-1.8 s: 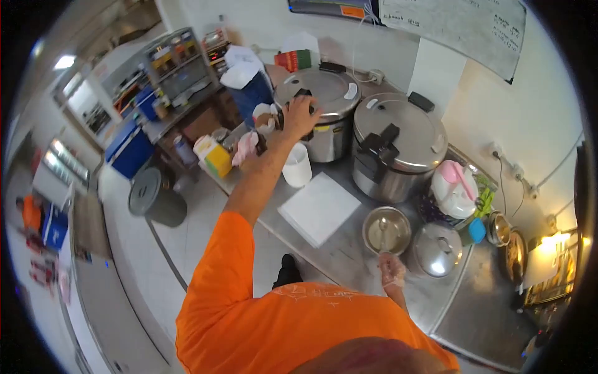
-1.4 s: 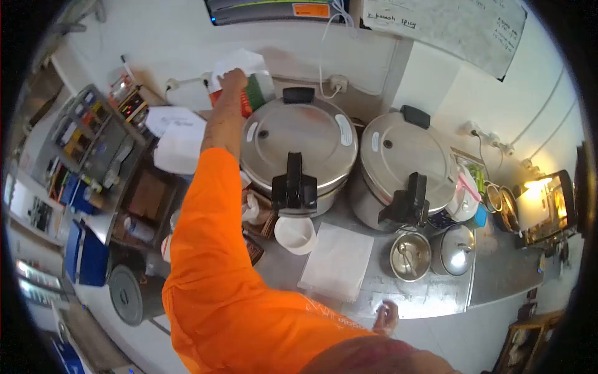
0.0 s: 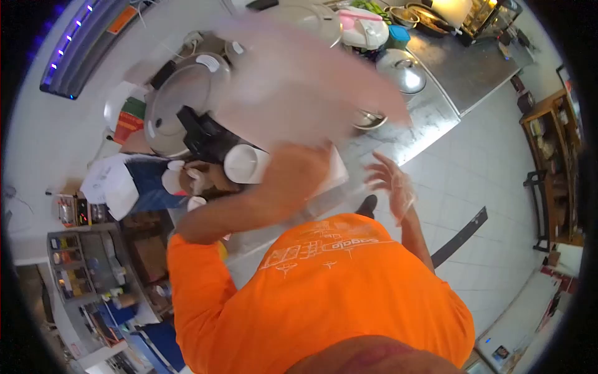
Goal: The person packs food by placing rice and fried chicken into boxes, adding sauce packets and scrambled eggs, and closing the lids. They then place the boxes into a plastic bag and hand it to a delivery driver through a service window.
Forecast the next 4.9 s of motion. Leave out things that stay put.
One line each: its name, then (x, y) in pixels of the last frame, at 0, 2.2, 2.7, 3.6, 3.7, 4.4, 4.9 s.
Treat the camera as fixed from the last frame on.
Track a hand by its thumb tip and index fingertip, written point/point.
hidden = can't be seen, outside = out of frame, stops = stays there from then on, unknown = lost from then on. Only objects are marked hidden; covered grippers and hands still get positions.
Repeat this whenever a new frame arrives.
large red and white takeaway box: (304, 89) (387, 134) stops
steel rice cooker lid: (294, 21) outside (278, 40) (289, 48) stops
paper-wrapped rice ball: hidden hidden (387, 136) (403, 127) (407, 129) (410, 135) (405, 128)
left hand: (316, 155)/(313, 151) outside (320, 59)/(287, 36) (190, 258)/(190, 271) (189, 259)/(188, 273) (189, 258)/(185, 270) (186, 273)/(185, 272)
right hand: (392, 170)/(377, 161) (254, 44)/(262, 37) (385, 127)/(377, 128) (402, 117)/(399, 118) (405, 119)/(402, 120) (410, 123)/(405, 124) (398, 130)/(404, 126)

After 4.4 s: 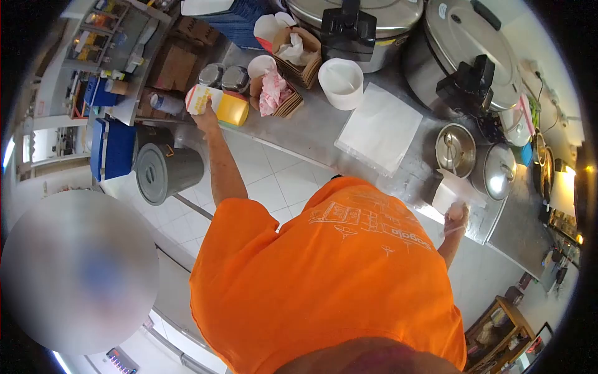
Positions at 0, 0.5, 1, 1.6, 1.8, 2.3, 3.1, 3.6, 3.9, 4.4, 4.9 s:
large red and white takeaway box: (454, 194) (454, 194) (454, 194) (447, 198) (453, 202) (479, 288) (524, 263) (532, 241) stops
paper-wrapped rice ball: (456, 211) (458, 202) hidden hidden hidden (472, 273) (522, 256) (529, 238) stops
small orange, green and white clamshell box: (199, 100) (201, 102) (203, 104) (190, 108) (377, 174) (494, 312) (545, 288) (539, 280) (528, 270) (523, 243) (529, 226)
large piece of fried chicken: hidden hidden hidden hidden hidden hidden (543, 165) (543, 165) (543, 165) (539, 156) (542, 242)
left hand: (211, 98)/(196, 104) (193, 107)/(194, 105) (187, 106)/(190, 105) (181, 103)/(188, 94) (351, 136)/(362, 139) (494, 297)/(493, 294) (551, 269)/(543, 277) (537, 274)/(537, 270) (527, 269)/(522, 259) (517, 247)/(520, 232) (527, 228)/(525, 226)
right hand: (466, 206)/(462, 202) (454, 197)/(459, 200) (451, 194)/(456, 196) (453, 209)/(454, 206) (462, 218)/(463, 212) (474, 298)/(473, 297) (525, 274)/(522, 274) (546, 241)/(548, 240) (550, 182)/(552, 175) (538, 159)/(540, 153) (547, 241)/(545, 233)

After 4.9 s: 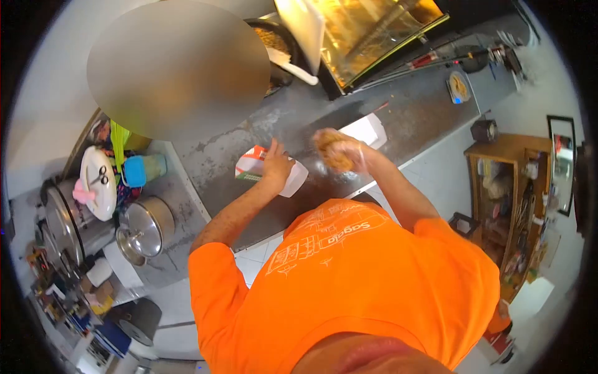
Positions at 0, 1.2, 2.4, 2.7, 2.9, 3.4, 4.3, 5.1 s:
small orange, green and white clamshell box: (271, 171) (290, 172) (266, 175) (279, 167) (283, 162) (295, 172) stops
large piece of fried chicken: (334, 151) (364, 132) stops
clear plastic measuring jug: (459, 86) (457, 90) (293, 183) (351, 146) (414, 122) (453, 86) stops
portion of small fried chicken bites: (459, 87) (455, 89) (291, 192) (293, 183) (297, 181) (304, 184) stops
left hand: (285, 167)/(286, 164) (303, 200)/(291, 197) (281, 206)/(272, 196) (280, 198)/(274, 189) (286, 192)/(281, 186) (404, 104)/(382, 101) (433, 159)/(424, 152) (335, 151)/(341, 132)
right hand: (331, 144)/(318, 136) (456, 97)/(450, 98) (321, 176)/(311, 163) (370, 160)/(365, 151) (421, 136)/(415, 133) (455, 94)/(448, 92) (425, 111)/(426, 98) (351, 117)/(354, 101)

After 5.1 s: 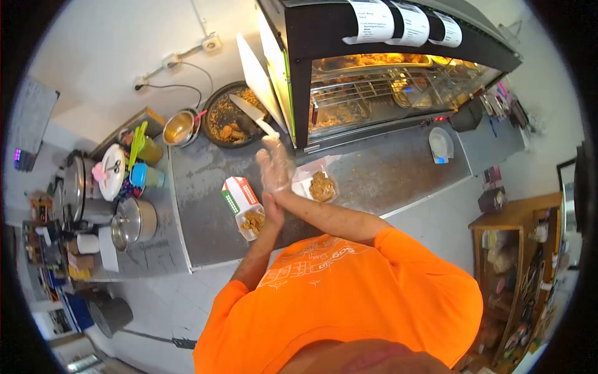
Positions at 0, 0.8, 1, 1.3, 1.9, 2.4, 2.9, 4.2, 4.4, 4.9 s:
large red and white takeaway box: (314, 182) (314, 182) (314, 182) (308, 187) (407, 204) (474, 191) (484, 147) (479, 140) stops
paper-wrapped rice ball: (301, 189) (301, 189) (301, 189) (297, 194) (390, 201) (465, 186) (476, 146) hidden hidden (472, 142)
small orange, green and white clamshell box: (246, 208) (246, 208) (246, 208) (248, 207) (346, 199) (449, 175) (469, 140) (463, 140) stops
large piece of fried chicken: (322, 187) (322, 187) (322, 187) (321, 186) (404, 211) (468, 200) (482, 153) hidden hidden (477, 145)
portion of small fried chicken bites: (253, 223) (253, 223) (253, 223) (256, 220) (350, 215) (447, 190) (470, 150) stops
white paper receipt: (371, 21) (325, 100) (362, 164) (337, 169) hidden hidden hidden (501, 121) (503, 127) (476, 160)
left hand: (259, 186)/(273, 174) (214, 163)/(213, 162) (219, 225)/(217, 223) (243, 232)/(246, 229) (328, 225)/(330, 221) (434, 191)/(434, 190) (465, 149)/(462, 151) (498, 118)/(493, 119) (501, 126)/(497, 127) (473, 157)/(470, 159)
right hand: (262, 156)/(268, 144) (344, 112)/(344, 101) (362, 170)/(356, 167) (331, 175)/(333, 177) (428, 208)/(424, 211) (482, 203)/(477, 207) (492, 150)/(489, 153) (494, 93)/(495, 93) (495, 89)/(493, 87) (508, 95)/(505, 93)

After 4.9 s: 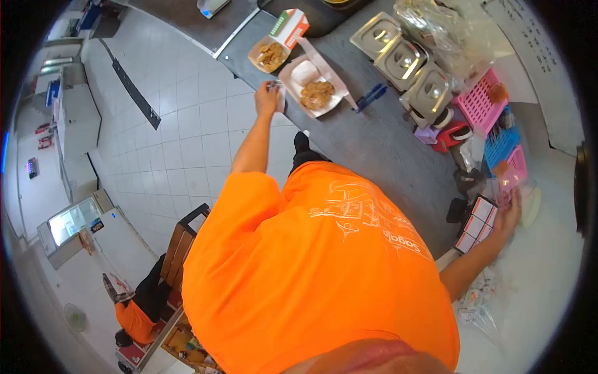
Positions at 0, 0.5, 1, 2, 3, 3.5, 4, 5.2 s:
clear packet of red sauce: (505, 174) (364, 145) (319, 146) (352, 142) (317, 128) (295, 70) (312, 77) (317, 89)
left hand: (276, 87)/(274, 85) (268, 97)/(270, 95) (296, 132)/(301, 137) (345, 160)/(338, 145) (256, 100)/(236, 89) (258, 31)/(267, 33) (290, 40)/(296, 41) (257, 71)/(252, 65)
right hand: (514, 193)/(515, 186) (356, 145)/(357, 144) (300, 139)/(299, 140) (347, 152)/(354, 153) (237, 106)/(249, 80) (280, 47)/(280, 41) (302, 53)/(305, 49) (454, 14)/(463, 16)

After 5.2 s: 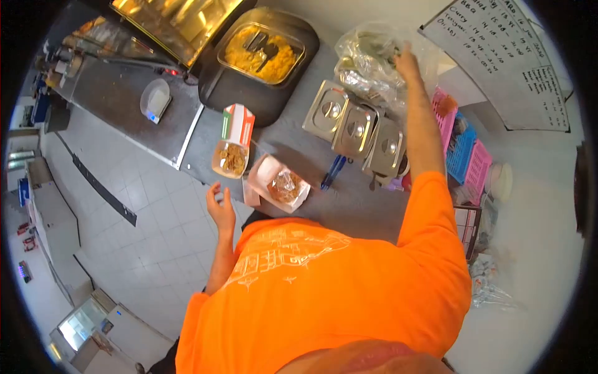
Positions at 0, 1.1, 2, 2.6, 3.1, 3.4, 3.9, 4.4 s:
clear packet of green sauce: (392, 51) (261, 169) stops
black mesh food cover: (260, 65) (271, 53) outside (278, 3) (281, 5) (283, 3) stops
black serving spoon: (262, 45) (262, 45) (258, 63) (240, 40) (241, 41) (241, 41) (242, 42) (231, 56)
left hand: (227, 189)/(220, 183) (197, 75)/(205, 74) outside outside outside outside outside outside
right hand: (393, 52)/(400, 50) (226, 168)/(227, 160) (259, 58)/(260, 58) (245, 44)/(241, 43) (239, 39)/(242, 39) (240, 39)/(243, 38) (239, 40)/(242, 43) (228, 61)/(233, 61)

